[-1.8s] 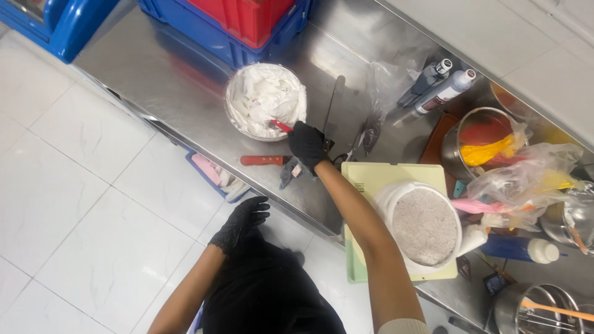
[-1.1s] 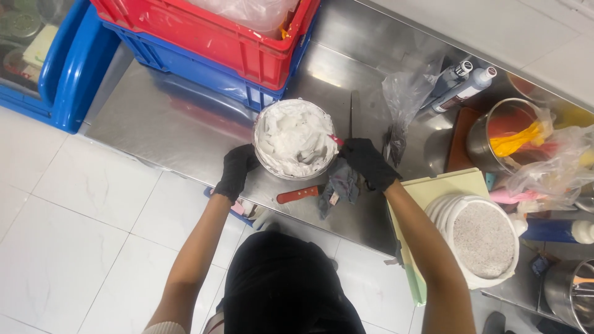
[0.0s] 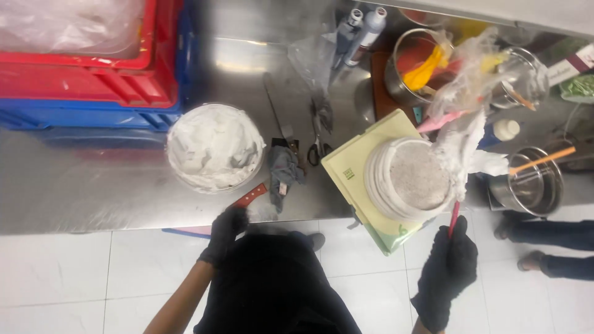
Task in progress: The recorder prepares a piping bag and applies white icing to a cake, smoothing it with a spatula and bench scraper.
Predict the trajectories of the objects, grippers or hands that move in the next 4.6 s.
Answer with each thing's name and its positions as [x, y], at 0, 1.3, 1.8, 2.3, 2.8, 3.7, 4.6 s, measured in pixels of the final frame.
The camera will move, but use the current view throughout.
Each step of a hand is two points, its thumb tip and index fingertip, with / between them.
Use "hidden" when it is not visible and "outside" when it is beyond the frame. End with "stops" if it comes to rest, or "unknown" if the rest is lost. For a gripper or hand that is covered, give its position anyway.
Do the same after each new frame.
red silicone spatula: [456, 206] [240, 184] stops
long metal icing spatula with dark wooden handle: [281, 119] [281, 124] [291, 108] [372, 210] [466, 218] [495, 225] [470, 232]
round white iced cake on square green board: [411, 179] [411, 179] [411, 179] [411, 179] [406, 181] [414, 179] [420, 187]
spatula with reddish wooden handle: [251, 196] [251, 196] [253, 193] [270, 180] [267, 189] stops
left hand: [237, 208]/[243, 212] [256, 228]/[262, 226] [247, 202]/[238, 191] [275, 200]/[266, 187] [327, 205]/[343, 207] [313, 187]/[337, 188] [315, 181]/[338, 183]
right hand: [439, 232]/[449, 221] [291, 160]/[293, 150] [294, 144]/[295, 140] [384, 246]/[376, 215] [461, 239]/[464, 225] [482, 236]/[474, 213] [460, 242]/[460, 231]

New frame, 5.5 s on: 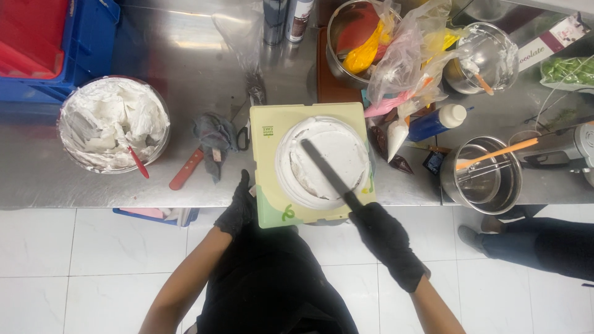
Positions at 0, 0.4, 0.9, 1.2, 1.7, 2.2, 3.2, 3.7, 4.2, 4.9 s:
long metal icing spatula with dark wooden handle: [355, 203] [366, 198] [358, 200] [385, 212] [381, 220] [374, 203] [390, 190] [391, 194] [384, 213] [390, 198]
left hand: [244, 170]/[270, 179] [243, 168]/[271, 172] [243, 166]/[272, 177] [230, 161]/[263, 164] [225, 156]/[257, 158] [236, 161]/[265, 164] [236, 167]/[269, 172] [234, 166]/[266, 167] [230, 159]/[262, 162] [248, 172]/[274, 176]
right hand: [360, 220]/[355, 195] [368, 220]/[365, 192] [361, 221]/[358, 202] [381, 226]/[377, 202] [379, 237]/[377, 217] [372, 222]/[378, 220] [384, 204]/[388, 188] [387, 210]/[384, 189] [383, 228]/[378, 205] [388, 216]/[387, 192]

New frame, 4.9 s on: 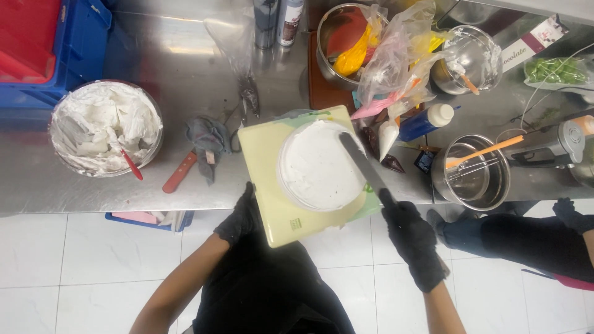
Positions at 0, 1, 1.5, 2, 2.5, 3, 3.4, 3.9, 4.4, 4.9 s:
long metal icing spatula with dark wooden handle: [386, 197] [360, 157] [328, 142] [317, 155] [310, 153] [318, 153] [322, 161] [316, 164] [315, 161] [324, 169]
round white iced cake on square green board: [324, 164] [326, 149] [332, 160] [326, 170] [320, 163] [325, 160] [326, 165] [324, 166] [328, 159] [334, 159]
left hand: [245, 175]/[271, 178] [252, 181]/[276, 184] [243, 176]/[268, 177] [240, 173]/[267, 170] [232, 167]/[261, 164] [229, 167]/[257, 164] [221, 161]/[254, 155] [228, 160]/[260, 158] [246, 175]/[264, 171] [242, 164]/[264, 162]
right hand: [384, 215]/[382, 191] [338, 173]/[316, 159] [309, 164]/[314, 160] [301, 179]/[306, 175] [298, 176]/[305, 170] [305, 170]/[312, 163] [306, 181]/[310, 174] [300, 185]/[306, 177] [302, 168]/[308, 164] [314, 174]/[319, 168]

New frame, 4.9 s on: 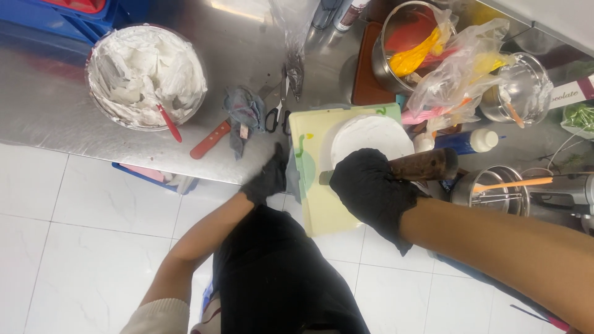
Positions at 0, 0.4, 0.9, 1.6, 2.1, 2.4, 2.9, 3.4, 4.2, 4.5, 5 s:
long metal icing spatula with dark wooden handle: [381, 171] [381, 176] [375, 168] [385, 172] [382, 175] [375, 175] [386, 166] [391, 171] [382, 172] [388, 172] [393, 178]
left hand: [274, 140]/[296, 143] [277, 145]/[298, 151] [274, 131]/[304, 140] [275, 136]/[300, 146] [274, 130]/[287, 146] [271, 130]/[287, 140] [268, 134]/[293, 139] [269, 129]/[298, 139] [268, 130]/[294, 136] [269, 126]/[297, 137] [266, 123]/[298, 135]
right hand: [367, 173]/[377, 170] [366, 182]/[374, 169] [363, 176]/[368, 162] [372, 168]/[380, 162] [362, 182]/[370, 171] [367, 171]/[370, 165] [367, 179]/[370, 162] [368, 183]/[375, 176] [363, 186]/[371, 176] [373, 180]/[377, 167] [372, 184]/[380, 174]

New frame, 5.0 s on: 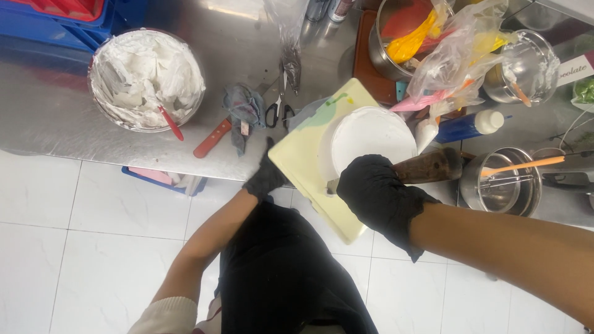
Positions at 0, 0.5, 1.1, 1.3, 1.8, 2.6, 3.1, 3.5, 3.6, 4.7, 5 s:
long metal icing spatula with dark wooden handle: [390, 174] [375, 172] [433, 172] [428, 189] [427, 202] [382, 218] [373, 215] [413, 196] [387, 203] [419, 193] [394, 198]
round white iced cake on square green board: [370, 148] [362, 152] [365, 146] [368, 147] [366, 150] [358, 156] [356, 156] [354, 153] [355, 152] [359, 149] [360, 151]
left hand: [263, 128]/[295, 138] [265, 127]/[295, 135] [273, 154]/[298, 162] [276, 154]/[302, 167] [273, 147]/[297, 156] [268, 144]/[293, 155] [302, 182]/[300, 162] [267, 144]/[292, 155] [271, 149]/[294, 159] [260, 145]/[292, 153] [265, 152]/[289, 163]
right hand: [369, 182]/[376, 171] [356, 182]/[358, 168] [414, 189]/[403, 159] [419, 204]/[426, 181] [414, 220]/[421, 195] [381, 236]/[384, 211] [374, 230]/[377, 206] [406, 213]/[414, 187] [387, 224]/[387, 197] [409, 212]/[414, 189] [395, 216]/[397, 190]

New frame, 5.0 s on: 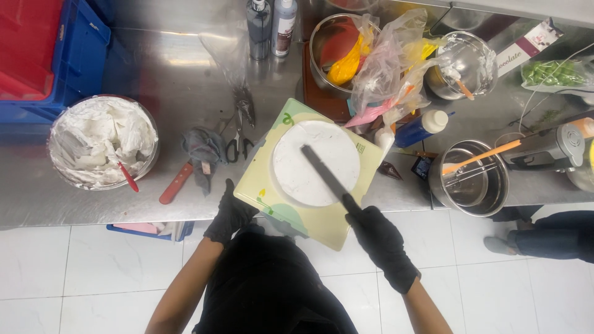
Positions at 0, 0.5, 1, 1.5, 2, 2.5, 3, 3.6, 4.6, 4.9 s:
long metal icing spatula with dark wooden handle: [350, 202] [356, 204] [353, 217] [350, 214] [346, 200] [353, 211] [151, 184] [180, 214] [105, 160] [104, 159]
round white iced cake on square green board: [316, 163] [318, 165] [317, 173] [312, 174] [310, 167] [303, 165] [310, 160] stops
left hand: [230, 181]/[256, 187] [238, 183]/[262, 188] [272, 200]/[268, 177] [227, 186]/[258, 187] [231, 190]/[257, 192] [220, 192]/[246, 188] [139, 194]/[140, 182] [138, 197]/[141, 182] [114, 216]/[128, 218] [111, 199]/[127, 200]
right hand: [355, 220]/[351, 194] [358, 219]/[356, 194] [359, 232]/[353, 206] [354, 229]/[348, 205] [350, 214]/[338, 192] [353, 235]/[355, 223] [160, 200]/[150, 178] [187, 236]/[185, 221] [131, 229]/[133, 200] [244, 263]/[243, 253]

